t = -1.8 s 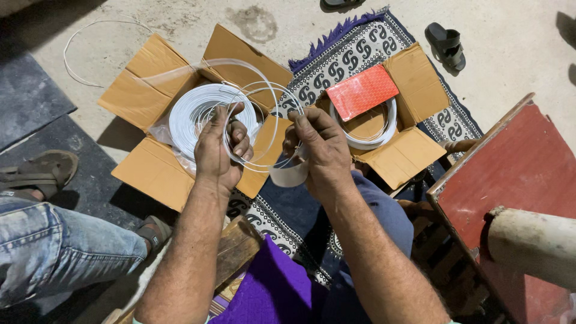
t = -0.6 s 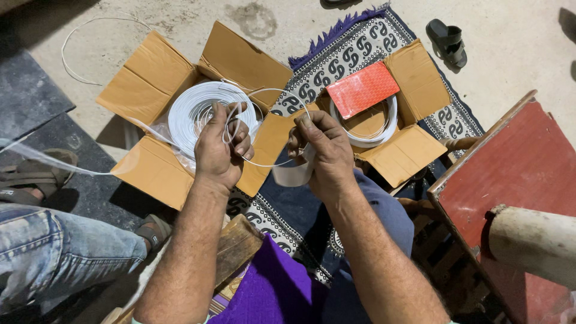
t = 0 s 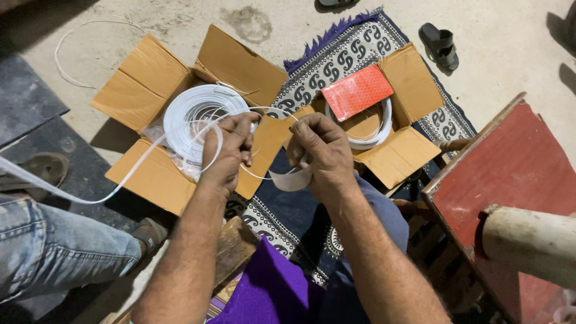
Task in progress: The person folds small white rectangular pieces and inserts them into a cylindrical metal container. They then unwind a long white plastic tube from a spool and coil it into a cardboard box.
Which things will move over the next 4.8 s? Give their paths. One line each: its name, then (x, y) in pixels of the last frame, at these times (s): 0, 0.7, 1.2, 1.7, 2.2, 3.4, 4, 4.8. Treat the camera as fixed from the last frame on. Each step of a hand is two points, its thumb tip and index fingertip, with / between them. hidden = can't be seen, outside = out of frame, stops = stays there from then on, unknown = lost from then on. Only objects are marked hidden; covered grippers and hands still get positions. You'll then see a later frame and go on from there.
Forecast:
long thin white plastic tube: (219, 135) (207, 153) (184, 153) (215, 128) (217, 143) (157, 98) (171, 85) (154, 113)
small translucent white rectangular strip: (292, 179) (310, 175) (328, 182) (319, 193) (315, 192) hidden hidden hidden
left hand: (247, 118)/(257, 120) (154, 112)/(185, 115) (133, 91)/(152, 80) (237, 142)/(225, 117) (241, 158)/(237, 128) (192, 100)/(183, 89) (167, 79)/(159, 73) (179, 114)/(175, 107)
right hand: (302, 126)/(297, 131) (304, 134)/(303, 138) (329, 140)/(326, 143) (316, 153)/(315, 156) (310, 151)/(311, 155) (315, 217)/(313, 201) (302, 221)/(303, 209) (276, 237)/(276, 225)

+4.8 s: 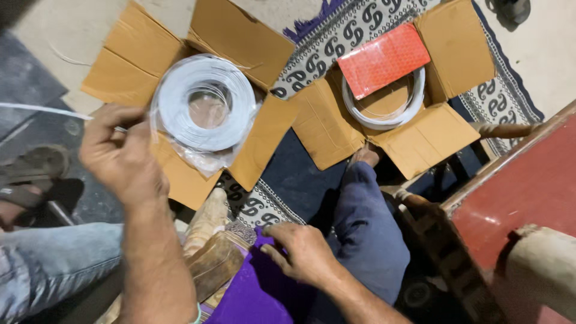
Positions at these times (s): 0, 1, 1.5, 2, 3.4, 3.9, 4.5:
long thin white plastic tube: (112, 124) (96, 88) (79, 91) (59, 109) (125, 80) (140, 106) (148, 105)
left hand: (145, 119)/(137, 114) (106, 83)/(77, 71) (112, 77)/(93, 70) (87, 95)/(74, 87) (100, 110)/(92, 104) (97, 113)/(100, 107) (135, 130)/(130, 119)
right hand: (264, 248)/(266, 233) outside unknown

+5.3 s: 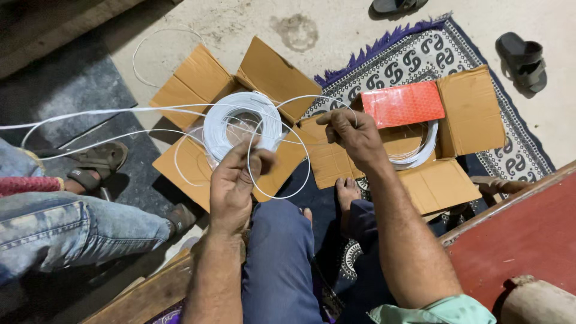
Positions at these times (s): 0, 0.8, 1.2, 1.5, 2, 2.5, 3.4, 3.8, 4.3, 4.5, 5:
long thin white plastic tube: (252, 135) (234, 184) (249, 196) (234, 183) (201, 135) (142, 164) (145, 169) (222, 254) (247, 186) (242, 212) (283, 170)
left hand: (249, 163)/(254, 140) (249, 195)/(263, 181) (273, 172)/(290, 167) (257, 158)/(270, 154) outside outside outside/(21, 127) (107, 121)/(123, 126) (131, 149)/(134, 158) (128, 155)/(134, 161) (209, 174)/(202, 162)
right hand: (337, 114)/(322, 123) (340, 115)/(330, 113) (374, 99)/(332, 99) (342, 120)/(298, 122) (394, 111)/(358, 137) (482, 225)/(438, 267) outside/(540, 173) outside (396, 246)/(407, 179) (376, 231)/(386, 178) (465, 138)/(487, 108)

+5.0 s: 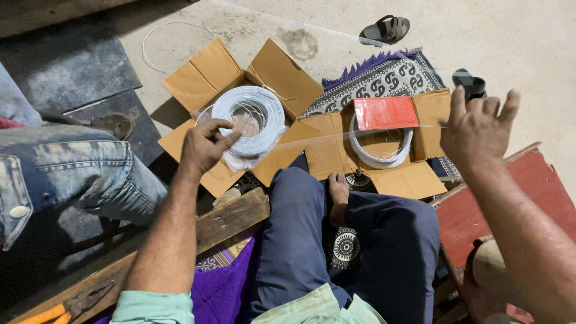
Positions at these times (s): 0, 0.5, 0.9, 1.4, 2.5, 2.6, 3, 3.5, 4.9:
long thin white plastic tube: (306, 140) (343, 117) (329, 166) (322, 184) (259, 146) (250, 145) (221, 171) (200, 135) (183, 89)
left hand: (242, 136)/(233, 127) (235, 117)/(243, 127) (252, 117)/(245, 118) (251, 123)/(246, 126) (255, 132)/(251, 134) (256, 133)/(252, 133) (257, 138)/(253, 135) (221, 117)/(220, 118) (181, 71)/(187, 82)
right hand: (449, 122)/(464, 100) (514, 76)/(525, 78) (476, 71)/(474, 77) (408, 82)/(406, 86) (295, 171)/(281, 131) (286, 177)/(270, 139) (245, 192)/(230, 159) (265, 190)/(260, 175) (270, 183)/(269, 168)

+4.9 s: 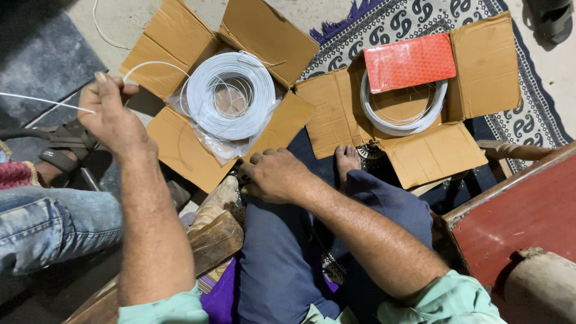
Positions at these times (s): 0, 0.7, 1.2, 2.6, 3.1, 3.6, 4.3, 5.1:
long thin white plastic tube: (112, 95) (120, 114) (137, 122) (126, 125) (155, 139) (126, 146) (83, 101) (206, 123)
left hand: (100, 73)/(117, 84) (124, 90)/(147, 91) (125, 94)/(152, 94) (122, 106)/(155, 108) (118, 106)/(129, 100) (101, 115)/(68, 103) (80, 100)/(69, 87) (51, 87)/(75, 83)
right hand: (246, 193)/(246, 172) (248, 179)/(244, 155) (252, 182)/(250, 162) (213, 144)/(216, 96) (214, 154)/(216, 153) (209, 172)/(208, 161) (168, 70)/(171, 67) (438, 145)/(433, 136)

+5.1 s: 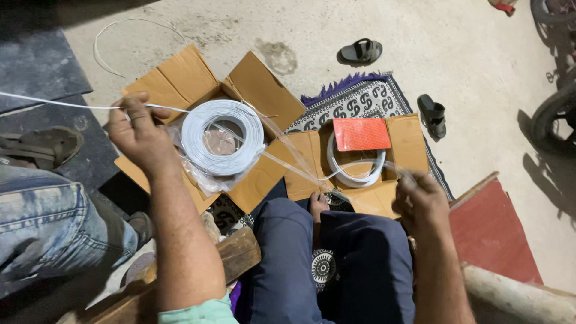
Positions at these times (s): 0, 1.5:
long thin white plastic tube: (252, 147) (244, 181)
right hand: (408, 183)/(403, 177) (440, 282)/(421, 243)

